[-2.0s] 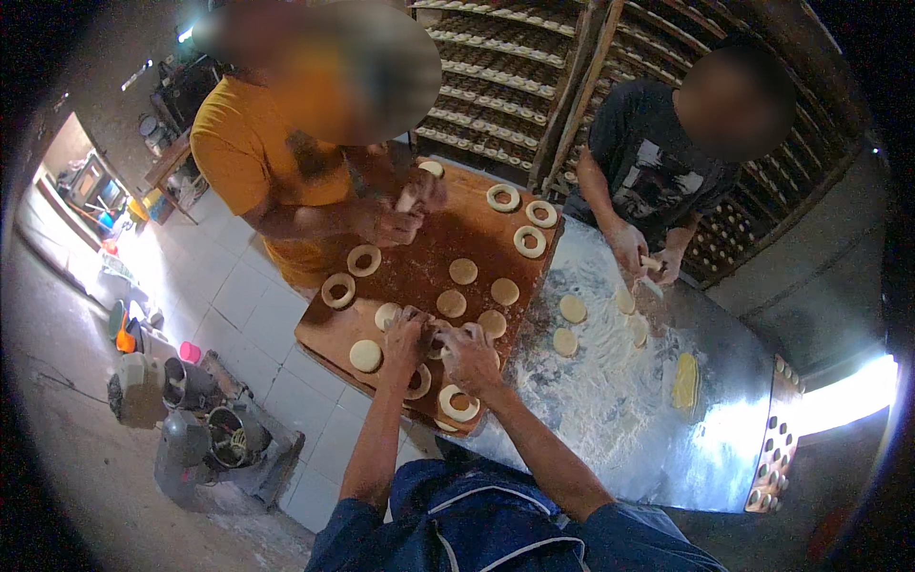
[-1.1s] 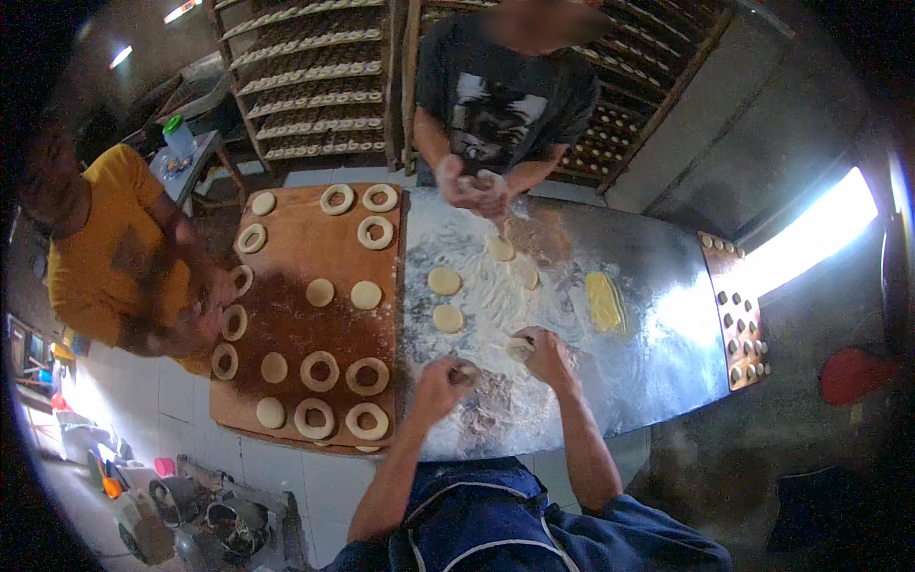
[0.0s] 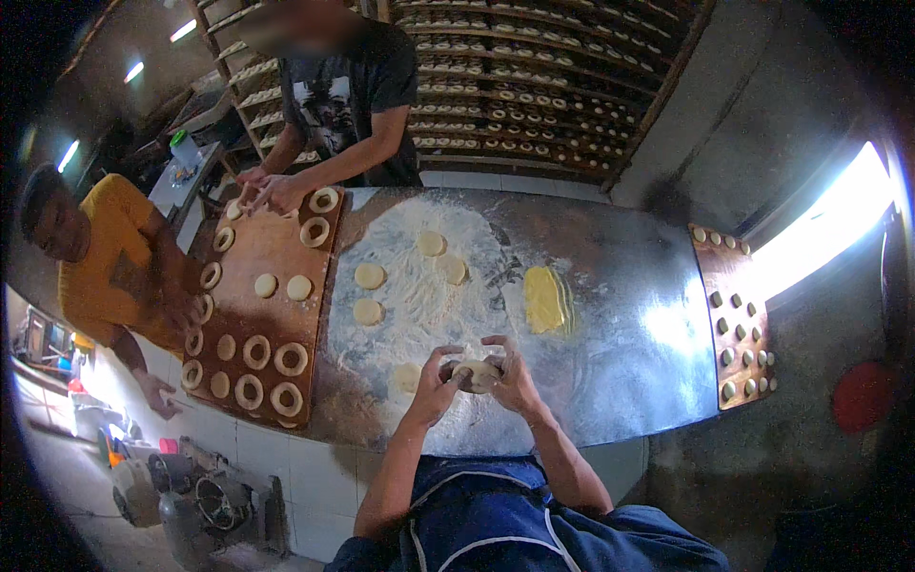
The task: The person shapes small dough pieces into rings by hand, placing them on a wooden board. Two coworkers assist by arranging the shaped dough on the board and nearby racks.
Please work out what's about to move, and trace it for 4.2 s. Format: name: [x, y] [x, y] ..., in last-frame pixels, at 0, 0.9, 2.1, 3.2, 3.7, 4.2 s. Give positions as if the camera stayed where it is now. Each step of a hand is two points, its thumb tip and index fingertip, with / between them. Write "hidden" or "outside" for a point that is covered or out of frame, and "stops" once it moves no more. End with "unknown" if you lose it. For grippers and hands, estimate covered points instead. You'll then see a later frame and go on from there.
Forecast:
dough piece: [476, 375] [510, 386] [509, 412] [293, 318] stops
dough piece: [299, 287] [299, 287] [299, 287] [299, 287] [309, 292] [394, 295]
left hand: [468, 372]/[465, 359] [480, 361]/[489, 377] [505, 390]/[493, 403] [282, 315]/[290, 326] [304, 311]/[295, 308] [271, 296]/[262, 290]
right hand: [481, 377]/[483, 347] [529, 362]/[504, 388] [518, 401]/[508, 418] [306, 319]/[315, 297] [316, 293]/[315, 275] [396, 299]/[401, 287]

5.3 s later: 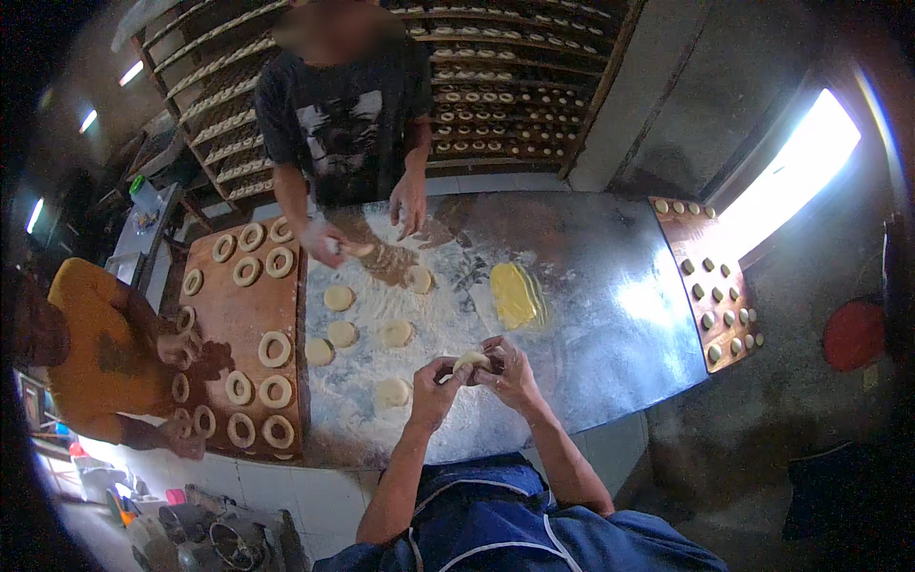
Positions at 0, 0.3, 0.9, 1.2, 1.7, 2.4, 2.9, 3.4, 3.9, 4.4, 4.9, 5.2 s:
dough piece: [472, 365] [482, 375] [484, 388] [471, 392] [425, 403] [325, 414] [239, 348] stops
dough ring: [239, 388] [239, 388] [239, 388] [239, 388] [239, 388] [239, 388] [239, 388] [257, 396] [329, 428] [310, 436] [236, 387] [248, 387]
left hand: [468, 368]/[466, 365] [474, 370]/[470, 360] [465, 370]/[469, 382] [456, 372]/[465, 387] [430, 383]/[423, 394] [316, 395]/[327, 397] [242, 355]/[239, 351] [247, 397]/[241, 385] [287, 426]/[298, 420] [299, 423]/[300, 429] [218, 385]/[230, 386] [243, 392]/[236, 385]
right hand: [476, 373]/[483, 352] [491, 394]/[488, 359] [489, 362]/[478, 394] [483, 369]/[472, 395] [433, 382]/[427, 408] [347, 411]/[341, 400] [250, 354]/[253, 331] [267, 399]/[262, 381] [347, 427]/[343, 410] [308, 429]/[308, 430] [232, 386]/[237, 371] [306, 382]/[307, 354]

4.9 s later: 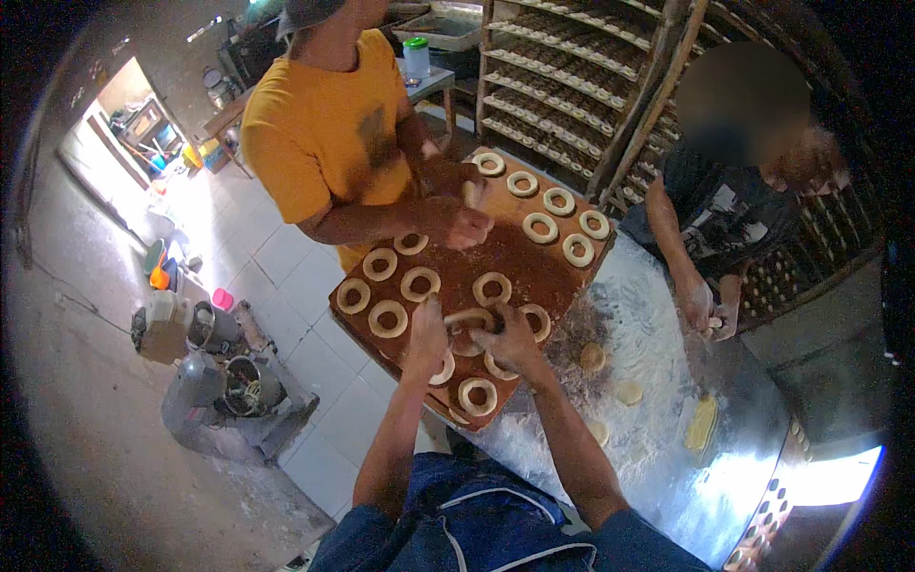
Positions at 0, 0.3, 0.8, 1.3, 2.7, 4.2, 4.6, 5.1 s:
dough piece: [595, 432] [595, 432] [589, 432] [610, 452] [627, 478] [553, 362] [546, 287] [538, 284]
left hand: [435, 305]/[441, 312] [449, 327]/[443, 314] [548, 391]/[543, 371] [612, 451]/[609, 444] [641, 467]/[631, 473] [544, 341]/[539, 345] [531, 262]/[521, 262] [544, 271]/[533, 267]
right hand: [475, 330]/[484, 317] [544, 378]/[559, 355] [593, 440]/[604, 428] [611, 458]/[621, 445] [643, 471]/[620, 480] [562, 362]/[556, 354] [562, 319]/[579, 304] [575, 433]/[583, 422]

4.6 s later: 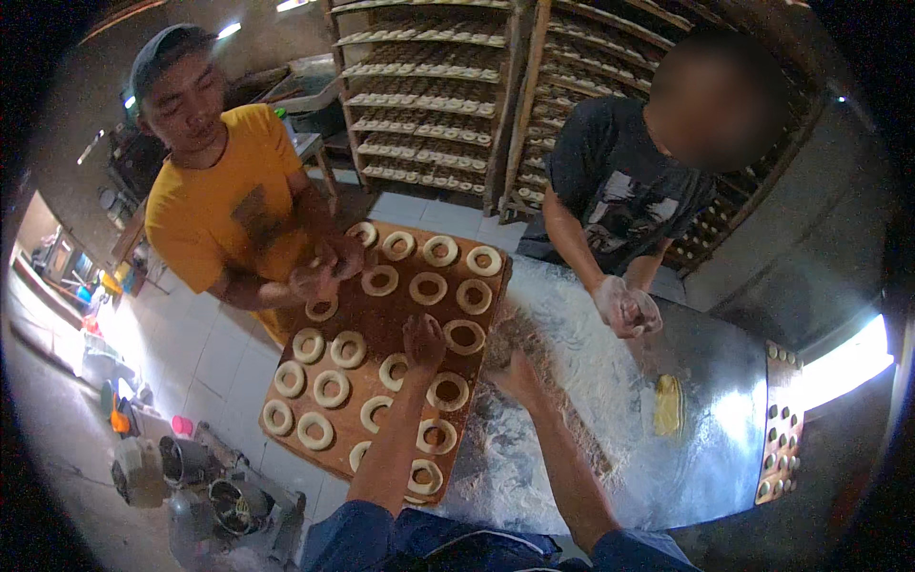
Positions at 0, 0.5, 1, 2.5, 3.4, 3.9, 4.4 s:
left hand: [440, 318]/[431, 321] [458, 320]/[446, 320] [543, 445]/[542, 440] [610, 483]/[601, 477] [526, 512]/[499, 512] stops
right hand: [488, 367]/[501, 345] [539, 470]/[544, 456] [574, 475]/[574, 466] [613, 484]/[611, 488] [678, 491]/[677, 491] [673, 490]/[673, 490] [671, 487]/[671, 486]

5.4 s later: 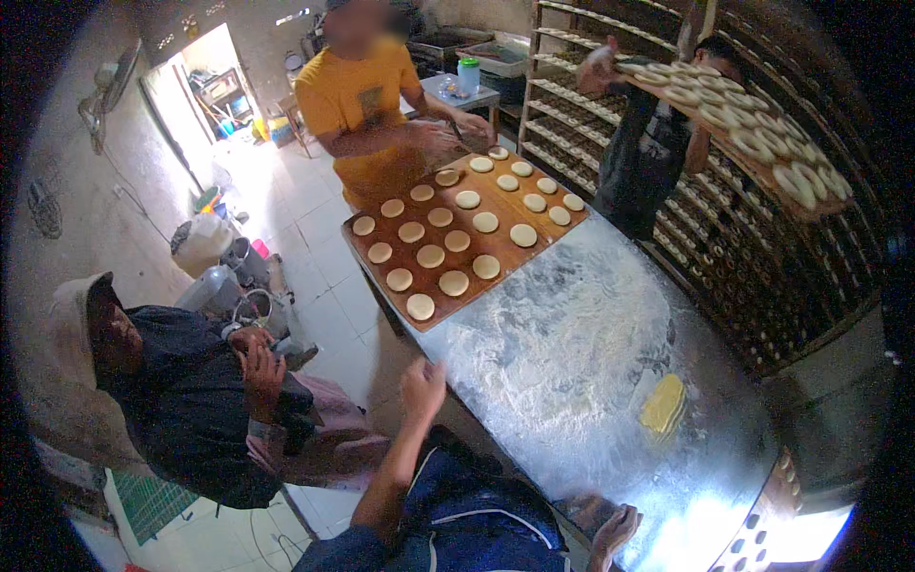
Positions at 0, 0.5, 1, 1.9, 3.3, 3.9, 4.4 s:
dough piece: [420, 306] [421, 309] [450, 363] [472, 352] stops
dough piece: [453, 282] [453, 282] [448, 292] [537, 375] [565, 410] [538, 385] [520, 364]
left hand: [444, 365]/[430, 372] [424, 309]/[411, 299] [455, 365]/[458, 354] [527, 381]/[533, 369] [564, 378]/[557, 396] [531, 366]/[531, 366] [511, 344]/[505, 353]
right hand: [622, 505]/[619, 511] [482, 349]/[484, 332] [442, 302]/[451, 289] [542, 380]/[560, 370] [592, 393]/[560, 407] [545, 365]/[536, 380] [522, 346]/[517, 368]

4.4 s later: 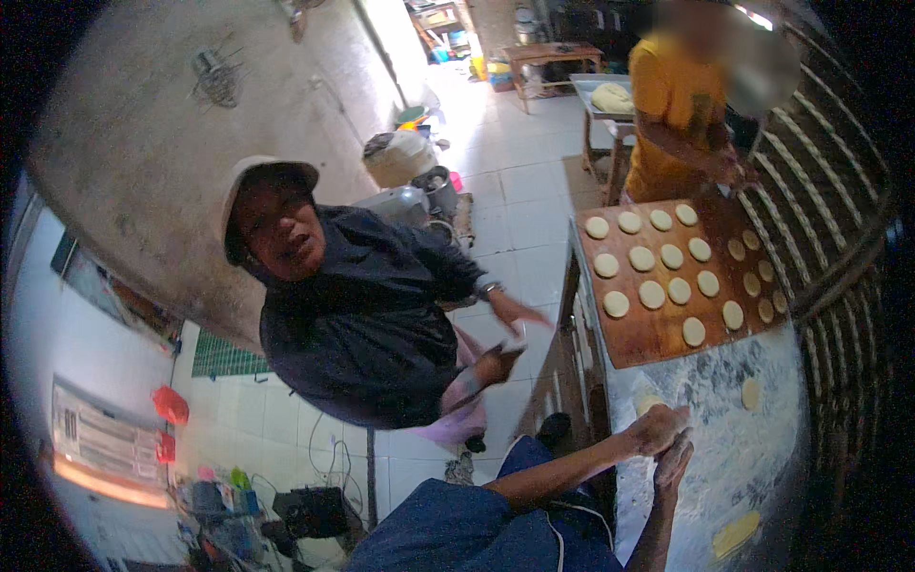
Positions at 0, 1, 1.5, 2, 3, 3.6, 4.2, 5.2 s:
dough piece: [675, 440] [648, 419] [638, 389] [622, 377] [633, 343] stops
dough piece: [616, 303] [616, 303] [616, 303] [616, 303] [616, 303] [620, 303] [688, 427] [698, 463]
dough piece: [652, 293] [652, 293] [652, 293] [652, 293] [652, 293] [649, 294] [712, 435] [698, 506]
left hand: [680, 419]/[669, 423] [646, 391]/[650, 403] [636, 377]/[639, 377] [618, 364]/[623, 371] [612, 327]/[608, 333] [617, 310]/[612, 301] [679, 436]/[686, 421] [685, 499]/[699, 484]
right hand: [688, 428]/[670, 442] [671, 415]/[647, 413] [643, 389]/[642, 390] [628, 374]/[625, 378] [633, 351]/[647, 341] [649, 301]/[656, 290] [702, 439]/[715, 432] [720, 499]/[712, 482]

